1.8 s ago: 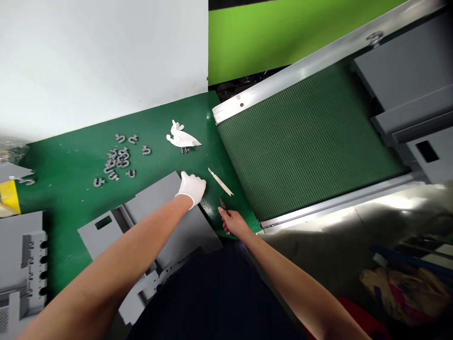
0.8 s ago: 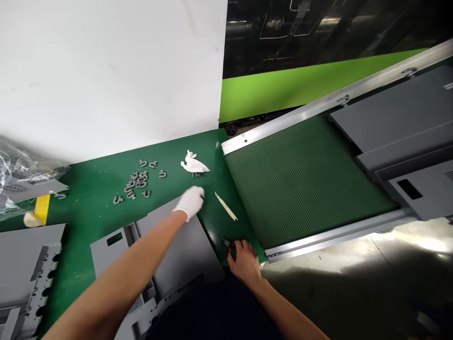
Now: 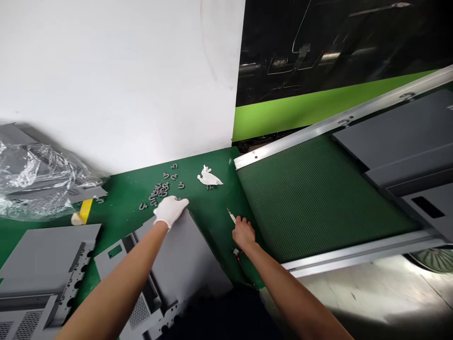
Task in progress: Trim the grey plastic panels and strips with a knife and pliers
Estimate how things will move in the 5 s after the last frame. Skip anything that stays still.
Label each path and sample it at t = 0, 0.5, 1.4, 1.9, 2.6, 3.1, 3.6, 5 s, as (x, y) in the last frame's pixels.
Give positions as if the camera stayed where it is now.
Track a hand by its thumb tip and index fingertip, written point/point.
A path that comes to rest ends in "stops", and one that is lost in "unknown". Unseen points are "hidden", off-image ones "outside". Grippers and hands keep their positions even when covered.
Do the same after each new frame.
grey plastic panel with vents: (166, 276) (165, 293) (151, 303) (147, 301) (145, 304) (149, 304) (146, 306) (152, 299)
cream-handled trimming knife: (234, 219) (232, 227) (159, 198) (159, 199) (159, 202) (160, 201) (160, 205) (196, 194)
left hand: (185, 201)/(181, 207) (152, 178)/(142, 198) (149, 181)/(153, 195) (147, 181)/(151, 195) (147, 181)/(151, 196) (149, 183)/(153, 196) (147, 182)/(150, 199) (157, 197)/(159, 191)
right hand: (237, 230)/(236, 223) (233, 224)/(228, 227) (156, 195)/(180, 202) (155, 197)/(181, 200) (155, 201)/(182, 200) (156, 201)/(183, 200) (156, 206)/(183, 203) (194, 184)/(208, 203)

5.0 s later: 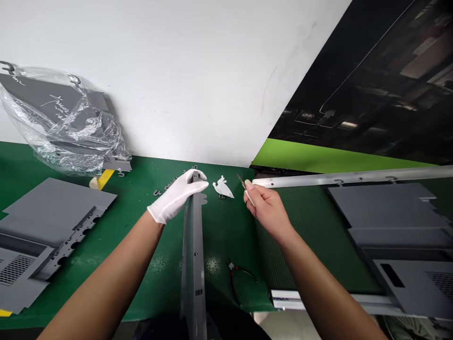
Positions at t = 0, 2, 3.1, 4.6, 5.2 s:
cream-handled trimming knife: (246, 192) hidden (222, 334) (222, 333) (217, 315)
left hand: (209, 185)/(206, 181) (200, 184)/(204, 180) (212, 186)/(204, 184) stops

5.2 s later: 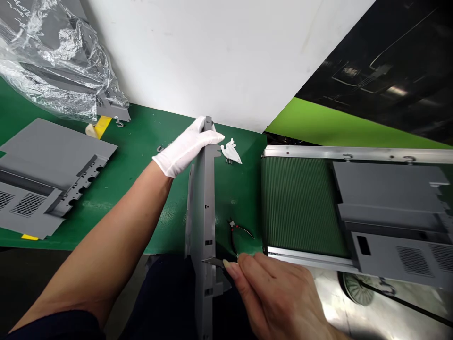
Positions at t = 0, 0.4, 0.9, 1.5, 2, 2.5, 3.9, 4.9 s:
cream-handled trimming knife: (226, 264) (226, 275) (225, 268) (226, 269) (230, 274) (233, 276) (269, 232) (281, 240)
left hand: (223, 138)/(216, 134) (222, 138)/(216, 134) (223, 138)/(216, 134) (223, 138)/(216, 134) (226, 138)/(218, 134) (226, 138)/(218, 134) (218, 268)/(223, 222) (206, 236)/(217, 225)
right hand: (234, 269)/(246, 288) (233, 278)/(246, 289) (231, 274)/(242, 276) (232, 277)/(246, 282) (236, 280)/(247, 276) (236, 282)/(248, 277) (265, 228)/(263, 253) (278, 236)/(271, 252)

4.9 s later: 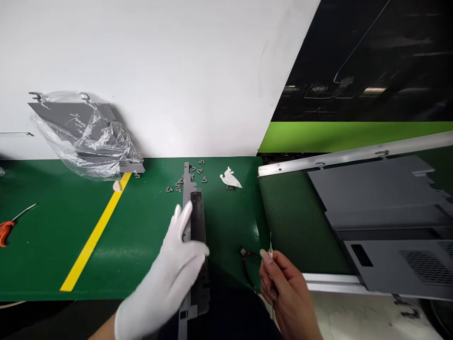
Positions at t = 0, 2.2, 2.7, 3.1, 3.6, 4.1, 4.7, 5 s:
grey plastic panel with vents: (193, 246) hidden (194, 249) (185, 265) (191, 258) (177, 254) stops
cream-handled trimming knife: (271, 260) (343, 268) (252, 280) (231, 260) (206, 236) (181, 191) (177, 186) (178, 186)
right hand: (264, 256)/(266, 275) (335, 269)/(325, 281) (243, 298)/(244, 295) unknown

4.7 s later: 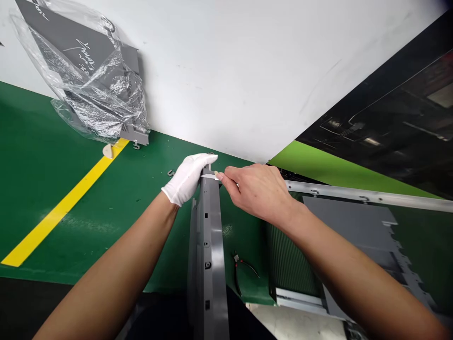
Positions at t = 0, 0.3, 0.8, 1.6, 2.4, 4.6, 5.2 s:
grey plastic panel with vents: (209, 260) (210, 259) (209, 262) (209, 262) (209, 263) (229, 279) (227, 278)
cream-handled trimming knife: (219, 178) (219, 177) (220, 177) (220, 180) (245, 171) outside outside
left hand: (218, 156)/(209, 170) (217, 158)/(212, 168) (219, 159)/(212, 168) (218, 158)/(217, 168) (220, 157)/(217, 169) (242, 207)/(246, 189) (237, 205)/(244, 187)
right hand: (220, 175)/(237, 189) (221, 175)/(237, 187) (222, 177)/(239, 187) (222, 180)/(240, 190) (246, 168)/(253, 192) outside outside

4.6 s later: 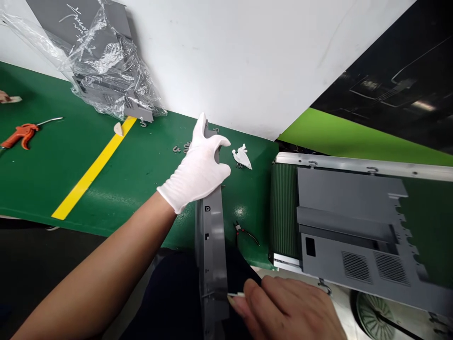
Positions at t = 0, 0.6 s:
right hand: (237, 294)/(253, 299) (235, 293)/(248, 290)

